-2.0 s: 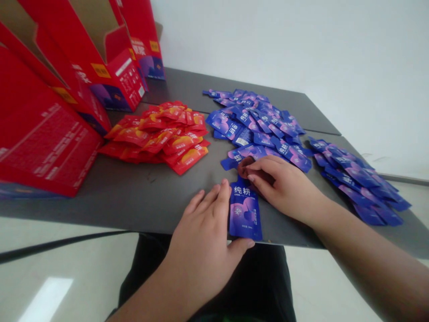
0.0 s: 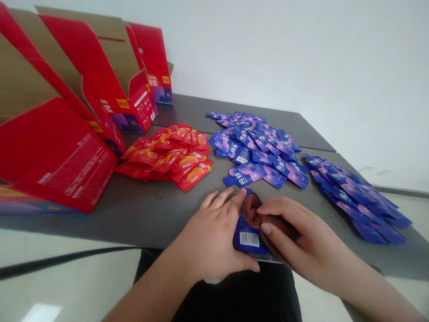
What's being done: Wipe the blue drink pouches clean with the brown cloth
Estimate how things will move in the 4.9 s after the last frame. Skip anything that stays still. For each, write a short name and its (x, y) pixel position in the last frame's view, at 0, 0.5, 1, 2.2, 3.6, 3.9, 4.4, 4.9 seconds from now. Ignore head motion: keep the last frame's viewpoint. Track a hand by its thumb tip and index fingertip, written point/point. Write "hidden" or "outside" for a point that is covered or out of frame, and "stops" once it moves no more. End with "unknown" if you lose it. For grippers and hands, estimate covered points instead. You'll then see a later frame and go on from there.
brown cloth: (275, 227) (268, 221) (271, 229) (258, 220) (305, 225) (307, 227) (308, 227) (274, 205)
blue drink pouch: (249, 226) (250, 227) (249, 225) (248, 227) (358, 181) (354, 182) hidden hidden
blue drink pouch: (295, 174) (295, 174) (295, 174) (295, 174) (295, 174) (295, 174) (291, 167) (243, 192)
left hand: (259, 268)/(250, 197) (262, 265)/(246, 194) (252, 245)/(241, 192) (254, 260)/(240, 194) (313, 227)/(299, 207) (314, 227)/(301, 206) (314, 222)/(302, 199) (244, 168)/(237, 163)
right hand: (265, 227)/(257, 217) (252, 220)/(247, 224) (258, 229)/(247, 229) (248, 221)/(242, 220) (356, 170)/(356, 170) (350, 168)/(346, 167) (297, 176)/(290, 159) (263, 226)/(268, 185)

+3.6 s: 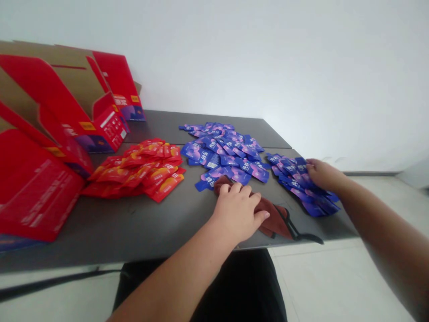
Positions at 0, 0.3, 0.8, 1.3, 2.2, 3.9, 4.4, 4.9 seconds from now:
brown cloth: (265, 213) (265, 214) (265, 213) (235, 200) (238, 205) (228, 213) stops
blue drink pouch: (258, 172) (258, 172) (254, 166) (210, 193) (218, 225) (211, 222) stops
left hand: (270, 213)/(260, 199) (270, 213)/(261, 198) (268, 208)/(259, 191) (207, 173)/(203, 169) (232, 254)/(222, 215) unknown
right hand: (301, 162)/(301, 162) (296, 160)/(296, 160) (259, 173)/(254, 159) (228, 219)/(229, 184) (227, 206)/(218, 200) (215, 210)/(213, 212) stops

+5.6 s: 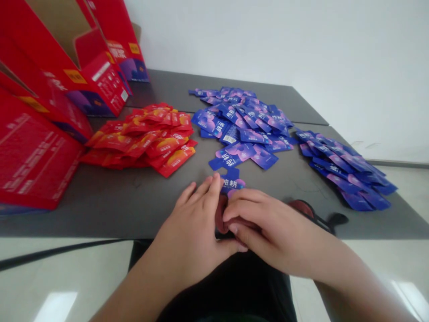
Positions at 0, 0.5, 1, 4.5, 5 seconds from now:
brown cloth: (248, 224) (247, 209) (254, 181) (268, 192) (268, 192)
right hand: (235, 226)/(225, 232) (230, 208)/(221, 212) (242, 179)/(234, 176) unknown

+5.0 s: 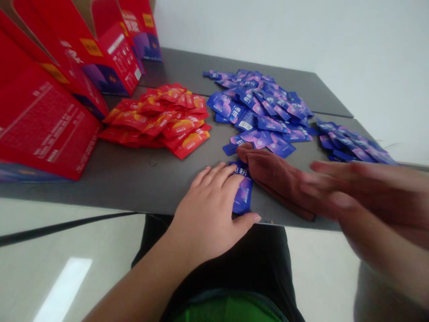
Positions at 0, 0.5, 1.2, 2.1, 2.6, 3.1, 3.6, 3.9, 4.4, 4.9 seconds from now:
brown cloth: (282, 179) (286, 166) (256, 200) (245, 195) (243, 179) (257, 161) (241, 196) (244, 178) (262, 180) (247, 169)
blue drink pouch: (242, 189) (227, 172) (233, 180) (232, 177) (233, 187) (233, 184) (230, 177) (233, 186) stops
left hand: (251, 210)/(243, 178) (215, 181)/(225, 160) (244, 210)/(228, 154) (230, 196)/(230, 159) (230, 200)/(222, 154) (230, 208)/(220, 147) (231, 207)/(222, 148) (233, 203)/(219, 152) (233, 206)/(221, 151) (233, 207)/(219, 156)
right hand: (303, 190)/(298, 158) (273, 170)/(271, 151) (234, 203)/(225, 203) (236, 199)/(225, 183) (232, 180)/(224, 184) (244, 166)/(237, 157) (228, 199)/(221, 202) (233, 178)/(227, 182) (245, 180)/(235, 172) (236, 172)/(229, 176)

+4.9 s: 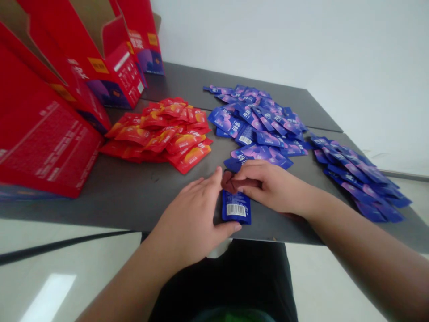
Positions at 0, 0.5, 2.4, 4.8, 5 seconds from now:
brown cloth: (248, 184) (259, 210) (281, 204) (284, 181) (284, 181)
blue drink pouch: (237, 199) (235, 197) (348, 169) hidden hidden
bunch of blue drink pouches: hidden hidden (286, 84) (261, 86) (263, 96)
left hand: (235, 223)/(221, 171) (233, 220)/(223, 172) (291, 212)/(276, 196) (275, 187)/(268, 184) (277, 188)/(268, 184)
right hand: (238, 189)/(232, 192) (247, 212)/(236, 207) (349, 166)/(351, 160) (265, 86)/(260, 88) unknown

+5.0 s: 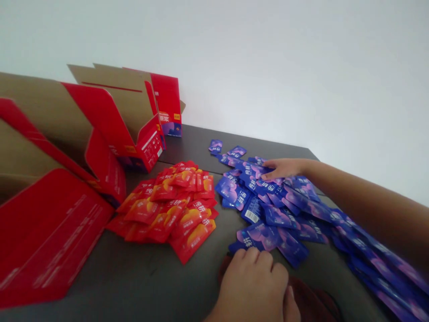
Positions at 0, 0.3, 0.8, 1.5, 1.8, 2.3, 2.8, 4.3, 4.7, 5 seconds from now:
brown cloth: (300, 297) (300, 297) (300, 297) (272, 296) (298, 290) (284, 281) outside outside (272, 301) (284, 295)
blue drink pouch: (237, 152) (237, 152) (245, 141) (262, 296) outside outside outside outside outside outside
bunch of blue drink pouches: (267, 160) (273, 173) stops
left hand: (291, 296)/(280, 286) (291, 286)/(275, 281) (297, 291)/(279, 285) (251, 238)/(249, 223) (242, 264)/(239, 257) outside/(252, 264) outside/(256, 270) outside/(252, 264) outside/(255, 272) outside/(252, 266)

